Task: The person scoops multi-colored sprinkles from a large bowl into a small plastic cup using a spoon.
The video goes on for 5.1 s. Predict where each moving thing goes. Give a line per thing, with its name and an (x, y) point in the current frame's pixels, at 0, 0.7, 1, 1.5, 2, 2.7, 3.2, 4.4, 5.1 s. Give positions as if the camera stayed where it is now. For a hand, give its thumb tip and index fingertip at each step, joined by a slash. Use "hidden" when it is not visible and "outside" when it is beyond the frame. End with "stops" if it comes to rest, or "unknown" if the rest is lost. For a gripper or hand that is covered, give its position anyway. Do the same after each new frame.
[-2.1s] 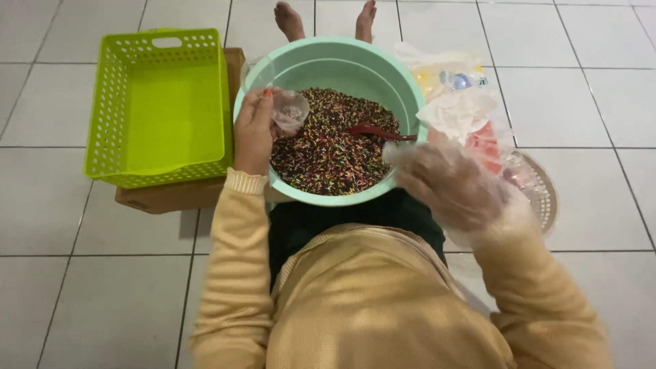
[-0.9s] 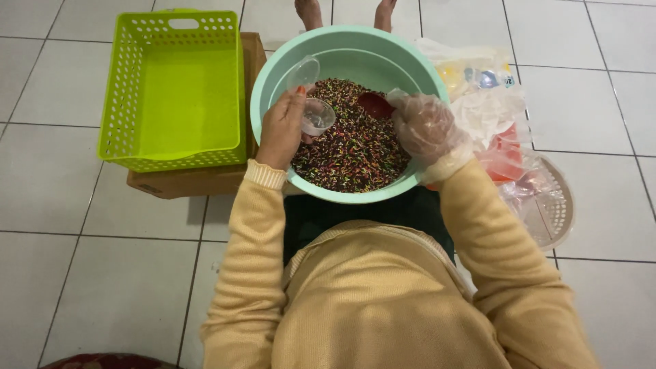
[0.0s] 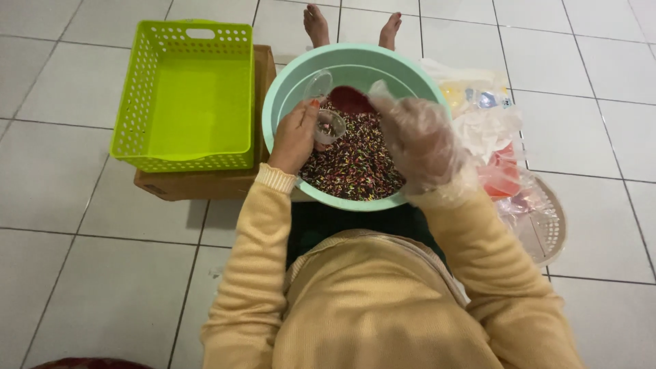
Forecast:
small clear plastic cup with hinged lid: (328, 125) (329, 121) (331, 120) (331, 121) (332, 121) (330, 121) (331, 120) (330, 121) (322, 112)
dark red plastic spoon: (356, 101) (383, 118) (363, 103) (382, 117) (382, 111) (381, 115) (380, 112) (376, 107) (347, 118)
left hand: (317, 102)/(329, 103) (318, 105)/(323, 103) (321, 104)/(326, 104) (317, 105)/(322, 101) (318, 103)/(324, 105) (322, 104)/(328, 103) (322, 103)/(327, 102) (320, 106)/(324, 103) (306, 95)/(312, 88)
right hand: (387, 108)/(371, 94) (400, 118)/(390, 108) (388, 107)/(380, 103) (390, 122)/(395, 118) (400, 105)/(391, 100) (396, 109)/(399, 112) (404, 105)/(390, 99) (401, 97)/(390, 90) (367, 113)/(362, 121)

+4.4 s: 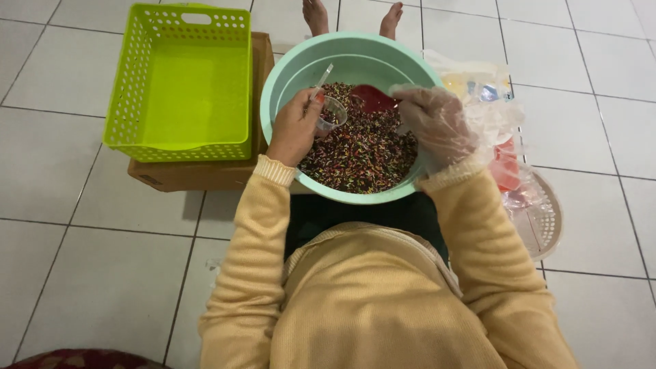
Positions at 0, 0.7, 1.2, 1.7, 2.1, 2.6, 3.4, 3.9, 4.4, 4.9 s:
dark red plastic spoon: (377, 99) (348, 110) (381, 98) (387, 104) (365, 90) (387, 107) (382, 97) (384, 103) (377, 90) (384, 108)
left hand: (320, 98)/(325, 95) (306, 86)/(312, 79) (315, 92)/(321, 87) (319, 94)/(324, 93) (323, 95)/(328, 93) (321, 97)/(325, 94) (320, 98)/(324, 96) (318, 96)/(322, 94) stops
right hand: (404, 90)/(392, 82) (369, 105)/(363, 113) (409, 106)/(408, 93) (409, 90)/(394, 74) (397, 97)/(387, 91) (402, 108)/(392, 106) (388, 96)/(384, 94) (397, 99)/(391, 92) (404, 89)/(388, 80) (405, 90)/(388, 82)

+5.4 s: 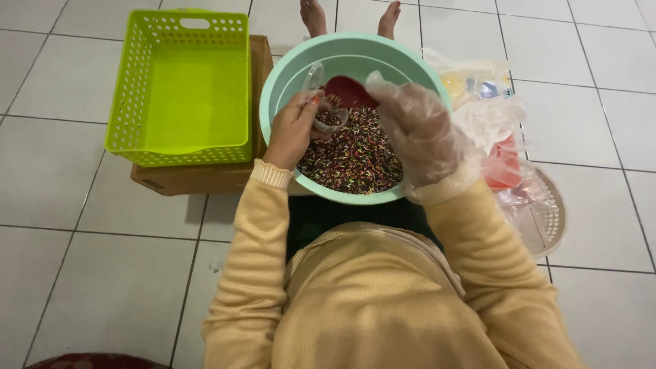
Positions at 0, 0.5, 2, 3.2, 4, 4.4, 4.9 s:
dark red plastic spoon: (356, 94) (374, 106) (379, 105) (362, 127) stops
crumpled white tissue: (487, 120) (487, 120) (487, 120) hidden (550, 138) (588, 155) (542, 191)
right hand: (390, 96)/(370, 86) (389, 100)/(376, 91) (398, 95)/(387, 93) (484, 144)/(527, 107) (549, 140)/(551, 132) (592, 162)/(592, 153) (560, 221)/(545, 197)

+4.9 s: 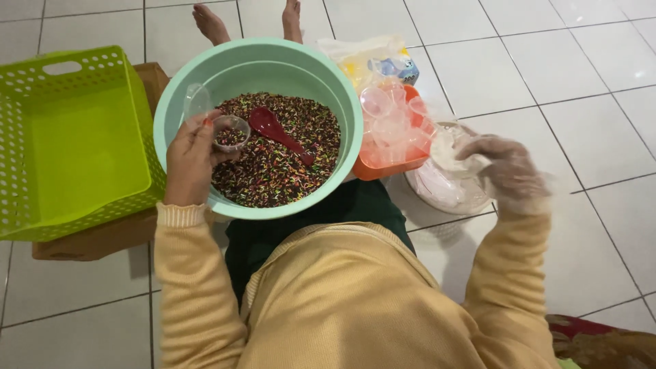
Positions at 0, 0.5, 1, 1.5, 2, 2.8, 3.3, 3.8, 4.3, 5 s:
small clear plastic cup with hinged lid: (230, 133) (230, 132) (230, 132) (229, 132) (229, 133) (230, 133) (228, 133) (228, 132) (225, 130) (217, 123)
crumpled white tissue: (456, 151) (431, 141) (412, 163) (411, 147) (411, 150) stops
left hand: (209, 123)/(220, 112) (203, 120)/(214, 112) (202, 120)/(212, 112) (203, 120)/(213, 111) (204, 120)/(214, 112) (204, 120)/(213, 111) (203, 121)/(213, 112) (207, 123)/(215, 113) (201, 120)/(206, 107) (188, 116)/(194, 103)
right hand: (483, 173)/(465, 154) (440, 136)/(440, 130) (397, 157)/(407, 155) (396, 156)/(405, 150) (396, 160)/(405, 149) (466, 122)/(477, 110) (475, 137)/(479, 133) (458, 105)/(459, 95) (292, 139)/(294, 134) (298, 124)/(264, 103)

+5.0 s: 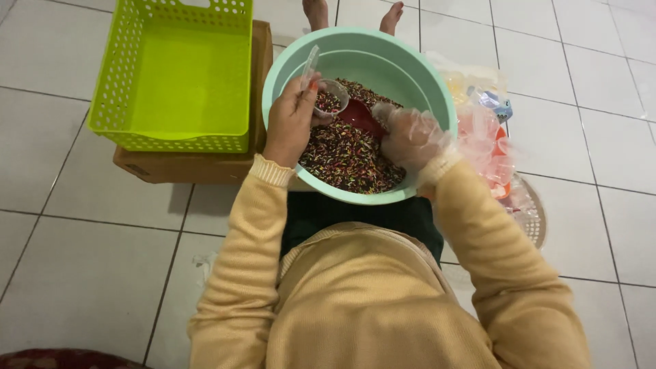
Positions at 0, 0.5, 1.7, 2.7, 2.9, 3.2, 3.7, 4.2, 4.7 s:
small clear plastic cup with hinged lid: (329, 99) (332, 98) (332, 106) (334, 108) (335, 110) stops
dark red plastic spoon: (367, 120) (362, 79) (393, 103) (394, 103) (373, 94) (387, 96) (389, 113) (377, 98) (389, 108)
left hand: (310, 84)/(315, 74) (316, 90)/(318, 72) (314, 92)/(317, 76) (317, 92)/(323, 83) (314, 92)/(319, 84) (315, 93)/(321, 84) stops
right hand: (392, 125)/(370, 95) (396, 135)/(373, 80) (432, 120)/(405, 106) (424, 107)/(399, 102) (409, 105)/(386, 86) (424, 106)/(414, 97) (413, 110)/(399, 99) (413, 104)/(401, 95) (417, 106)/(403, 94)

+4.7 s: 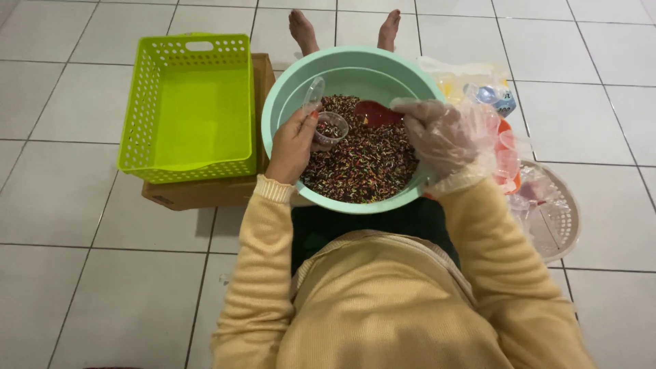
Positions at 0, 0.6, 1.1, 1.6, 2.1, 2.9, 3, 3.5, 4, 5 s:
dark red plastic spoon: (383, 115) (374, 115) (377, 104) (382, 118) (381, 109) (378, 122) (380, 122) (366, 105) (377, 124) (379, 105)
right hand: (406, 110)/(391, 101) (394, 111)/(380, 103) (402, 109)/(382, 99) (396, 115)/(399, 110) (420, 116)/(393, 102) (404, 118)/(386, 111) (407, 118)/(389, 109) (398, 105)/(381, 96) (407, 123)/(387, 109) (410, 114)/(395, 111)

